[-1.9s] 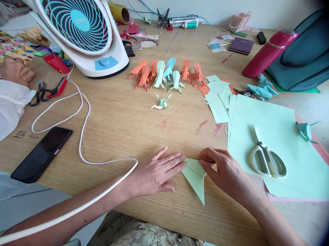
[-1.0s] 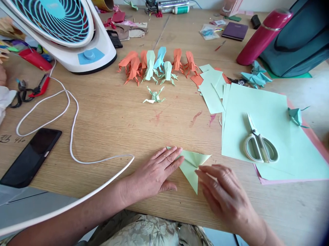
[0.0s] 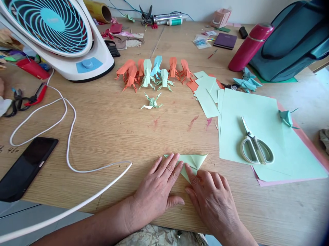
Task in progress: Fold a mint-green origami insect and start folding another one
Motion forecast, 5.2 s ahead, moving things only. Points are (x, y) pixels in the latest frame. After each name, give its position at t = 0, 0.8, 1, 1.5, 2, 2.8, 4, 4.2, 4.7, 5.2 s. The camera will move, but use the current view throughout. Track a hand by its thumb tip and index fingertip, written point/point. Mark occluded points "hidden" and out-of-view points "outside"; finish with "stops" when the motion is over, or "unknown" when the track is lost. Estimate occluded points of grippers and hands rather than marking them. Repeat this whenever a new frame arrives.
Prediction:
mint-green folded paper triangle: (190, 165) (189, 165) (189, 165) (190, 165) (190, 165) (198, 168) (181, 168) (182, 167) (183, 165) (185, 165)
left hand: (186, 201)/(183, 163) (185, 198)/(181, 162) (187, 201)/(183, 163) (188, 203)/(186, 164) (189, 198)/(186, 164) (194, 166)/(194, 158) (190, 163)/(179, 159) (190, 162)/(177, 160) (190, 160)/(181, 160) (190, 161)/(182, 161)
right hand: (190, 184)/(185, 166) (191, 185)/(190, 166) (191, 185)/(189, 166) (194, 186)/(192, 167) (196, 185)/(195, 169) (207, 180)/(207, 173) (185, 166)/(192, 170) (187, 164)/(193, 169) (190, 162)/(194, 169) (190, 162)/(195, 169)

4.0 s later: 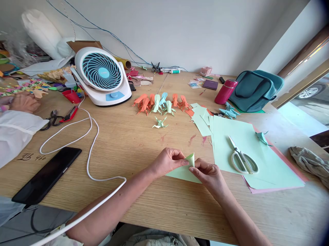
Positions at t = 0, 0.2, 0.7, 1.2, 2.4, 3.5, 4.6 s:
mint-green folded paper triangle: (187, 171) (187, 170) (188, 168) (189, 169) (193, 169) (194, 172) (185, 169)
left hand: (193, 164)/(184, 165) (193, 163)/(183, 165) (193, 162)/(186, 164) (193, 163)/(187, 165) (194, 167)/(187, 168) (195, 170)/(188, 172) (193, 163)/(181, 164)
right hand: (189, 167)/(195, 174) (191, 166)/(196, 173) (193, 166)/(197, 173) (193, 166)/(197, 173) (196, 166)/(196, 170) (198, 165)/(200, 170) (190, 165)/(198, 174)

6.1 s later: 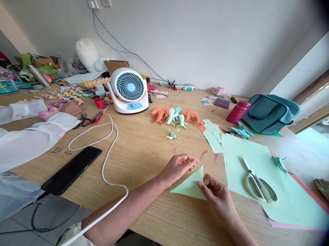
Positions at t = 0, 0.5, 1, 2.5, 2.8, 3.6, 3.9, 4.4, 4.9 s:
mint-green folded paper triangle: (192, 186) (209, 173) (208, 180) (196, 170) (197, 169) (197, 170) (189, 169) (187, 174) (187, 175)
left hand: (198, 160)/(198, 163) (197, 167)/(193, 169) (198, 169)/(195, 172) (191, 157)/(186, 153) (191, 158)/(191, 150) (198, 167)/(189, 172) (191, 168)/(183, 171) (192, 163)/(180, 169) (189, 160)/(179, 166)
right hand: (199, 182)/(206, 192) (214, 173)/(215, 180) (212, 175)/(207, 170) (204, 178)/(206, 178) (204, 178)/(207, 178) (202, 180)/(204, 178) (206, 179)/(205, 176) (197, 187)/(190, 189) (202, 186)/(195, 183)

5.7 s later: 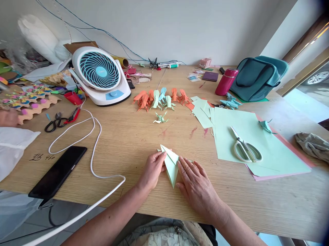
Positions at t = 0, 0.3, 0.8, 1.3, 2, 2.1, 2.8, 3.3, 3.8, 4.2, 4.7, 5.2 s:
mint-green folded paper triangle: (171, 164) (173, 163) (175, 162) (176, 163) (177, 162) (178, 163) (187, 167) (187, 167) (187, 169) (188, 167) stops
left hand: (170, 151)/(173, 151) (171, 153)/(172, 160) (171, 153)/(177, 161) (174, 158)/(176, 167) (173, 165)/(181, 166) (174, 165)/(183, 163) (180, 173)/(188, 166) (185, 183)/(188, 165) (188, 177)/(188, 165) (189, 181)/(189, 161) stops
right hand: (180, 180)/(176, 162) (182, 179)/(180, 165) (180, 174)/(181, 163) (181, 176)/(181, 169) (184, 180)/(182, 173) (185, 181)/(182, 173) (198, 193)/(194, 194) (193, 185)/(188, 169) (190, 184)/(187, 165) (189, 182)/(190, 162) (188, 178)/(188, 159) (191, 174)/(194, 157)

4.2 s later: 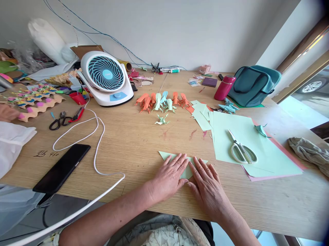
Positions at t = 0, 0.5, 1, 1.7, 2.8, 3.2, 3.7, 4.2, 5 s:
mint-green folded paper triangle: (187, 167) (187, 166) (188, 165) (184, 170) (192, 176) (191, 177) (190, 177) (192, 173) (187, 160)
left hand: (188, 179)/(189, 161) (187, 179)/(188, 160) (186, 179)/(187, 160) (183, 170)/(181, 159) (190, 167)/(183, 169) (189, 167)/(182, 169) (189, 168)/(184, 171) (186, 165)/(182, 168) (170, 149)/(166, 153)
right hand: (188, 181)/(189, 162) (187, 177)/(187, 158) (190, 173)/(193, 157) (193, 165)/(197, 166) (192, 165)/(192, 165) (196, 162)/(197, 165) (192, 164)/(193, 167) (200, 157)/(199, 163) (211, 151)/(209, 160)

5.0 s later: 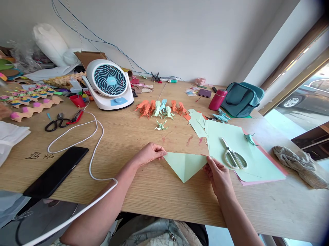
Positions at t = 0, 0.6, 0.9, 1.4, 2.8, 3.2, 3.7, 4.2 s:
left hand: (169, 153)/(165, 158) (167, 148)/(165, 152) (179, 163)/(183, 163) (178, 172)/(183, 165) (177, 177)/(182, 166) (177, 168)/(181, 163) (176, 167)/(183, 161) (176, 168)/(185, 162)
right hand: (207, 156)/(205, 164) (204, 157)/(205, 167) (200, 159)/(199, 157) (200, 161)/(202, 156) (193, 164)/(192, 162) (192, 171)/(183, 164) (193, 172)/(183, 163) (194, 162)/(194, 159)

